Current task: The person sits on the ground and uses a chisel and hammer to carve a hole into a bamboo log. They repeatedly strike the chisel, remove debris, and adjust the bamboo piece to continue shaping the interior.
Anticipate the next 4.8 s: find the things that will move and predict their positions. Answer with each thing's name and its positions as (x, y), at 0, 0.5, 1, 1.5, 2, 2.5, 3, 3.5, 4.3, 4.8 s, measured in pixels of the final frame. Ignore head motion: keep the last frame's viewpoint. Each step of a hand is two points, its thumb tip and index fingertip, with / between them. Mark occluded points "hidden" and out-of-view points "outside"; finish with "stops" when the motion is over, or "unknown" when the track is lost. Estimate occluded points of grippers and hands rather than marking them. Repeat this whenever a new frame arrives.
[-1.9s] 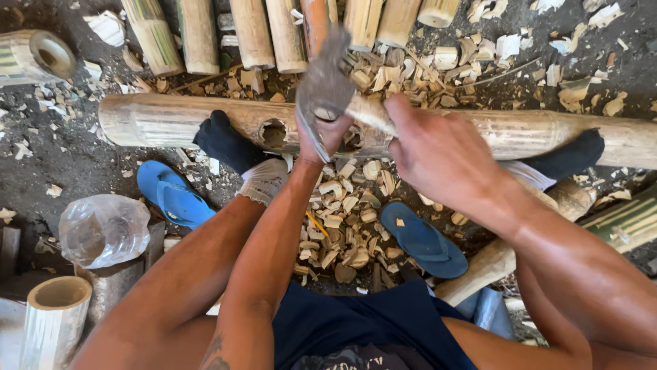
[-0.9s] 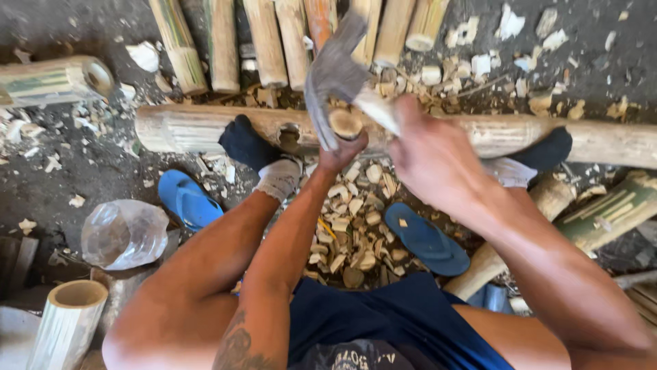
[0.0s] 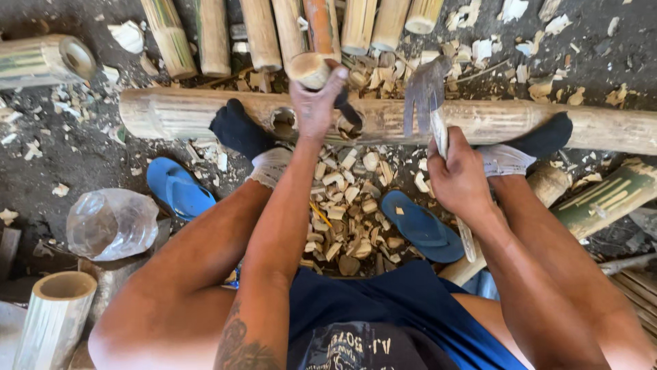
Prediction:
claw hammer with wooden handle: (439, 128) (412, 109) (355, 72) (450, 65) (520, 72) (415, 123) (438, 130) (426, 120) (445, 88) (403, 112)
chisel with wooden handle: (322, 84) (305, 106) (337, 104) (352, 108) (360, 115) (360, 106) (326, 88) (346, 77) (363, 94) (352, 97)
left hand: (343, 73)/(330, 64) (316, 88)/(312, 91) (359, 95)/(348, 88) (380, 110)/(366, 99) (383, 118)/(368, 106) (381, 115)/(371, 97) (353, 81)/(340, 74) (372, 79)/(361, 60) (388, 98)/(381, 79) (390, 120)/(384, 104)
right hand: (438, 152)/(440, 145) (421, 138)/(421, 126) (401, 113)/(402, 91) (450, 137)/(452, 113) (492, 140)/(499, 119) (419, 148)/(426, 138) (433, 149)/(434, 143) (420, 136)/(419, 132) (444, 120)/(450, 106) (436, 142)/(438, 123)

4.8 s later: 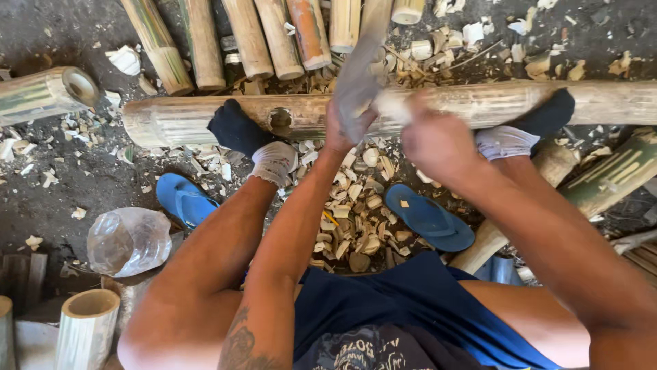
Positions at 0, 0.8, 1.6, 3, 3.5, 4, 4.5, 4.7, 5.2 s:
claw hammer with wooden handle: (385, 103) (419, 122) (433, 165) (409, 226) (376, 200) (367, 208) (375, 221) (377, 224) (368, 182)
chisel with wooden handle: (339, 95) (325, 102) (363, 146) (354, 156) (348, 154) (366, 152) (338, 152) (355, 155) (341, 130)
left hand: (379, 115)/(371, 99) (345, 99)/(340, 91) (371, 156)/(375, 139) (351, 186)/(377, 168) (351, 186)/(368, 167) (373, 171)/(390, 159) (338, 179)/(368, 171) (348, 179)/(378, 171) (343, 166)/(358, 153)
right hand: (421, 129)/(420, 111) (430, 150)/(437, 136) (418, 170)/(427, 155) (408, 223)/(409, 215) (371, 231)/(392, 215) (369, 217)/(382, 201) (375, 235)/(396, 219) (377, 235)/(399, 220) (366, 208)/(390, 197)

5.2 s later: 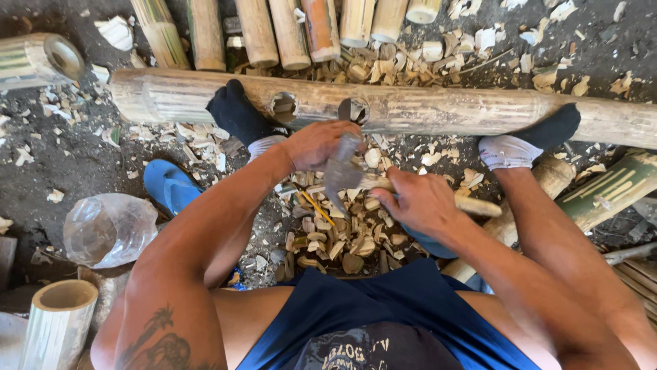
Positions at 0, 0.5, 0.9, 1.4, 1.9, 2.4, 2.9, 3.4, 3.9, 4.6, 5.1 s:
claw hammer with wooden handle: (372, 183) (343, 248) (382, 172) (443, 166) (396, 222) (394, 233) (374, 237) (394, 210) (389, 214) (394, 166) (396, 221)
chisel with wooden handle: (346, 128) (337, 146) (351, 125) (358, 27) (360, 154) (364, 168) (363, 161) (358, 149) (368, 154) (368, 148) (369, 143)
left hand: (346, 166)/(362, 153) (336, 157)/(349, 137) (363, 164)/(374, 138) (381, 73)/(368, 29) (351, 185)/(373, 186) (346, 187)/(379, 184) (355, 173)/(379, 171) (344, 171)/(371, 168) (358, 177)/(386, 162) (357, 154)/(385, 135) (368, 166)/(384, 161)
right hand: (368, 210)/(393, 200) (349, 233)/(371, 211) (385, 184)/(399, 182) (440, 182)/(451, 189) (397, 235)/(419, 226) (393, 239)/(419, 228) (380, 247)/(400, 231) (397, 226)/(416, 218) (386, 236)/(410, 227) (389, 193)/(412, 189) (396, 232)/(420, 224)

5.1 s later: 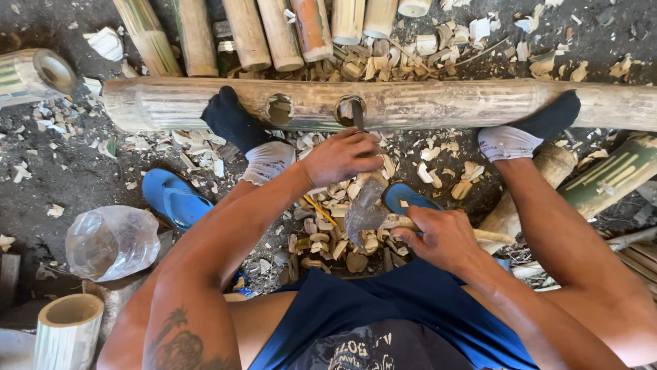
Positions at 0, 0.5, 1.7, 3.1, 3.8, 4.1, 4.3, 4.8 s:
claw hammer with wooden handle: (394, 221) (397, 203) (398, 172) (366, 230) (353, 151) (360, 117) (391, 66) (371, 46)
chisel with wooden handle: (363, 144) (365, 142) (358, 131) (324, 138) (337, 120) (349, 86) (332, 69) (328, 67)
left hand: (363, 167)/(379, 161) (361, 164)/(384, 156) (368, 155)/(393, 134) (319, 150)/(337, 142) (331, 142)/(343, 123) (343, 109)/(348, 89) (344, 93)/(343, 66) (345, 80)/(338, 60)
right hand: (395, 231)/(418, 223) (395, 223)/(418, 215) (401, 184)/(411, 178) (371, 244)/(391, 230) (341, 179)/(372, 171) (356, 145)/(384, 140) (407, 97)/(416, 102) (380, 70)/(388, 82)

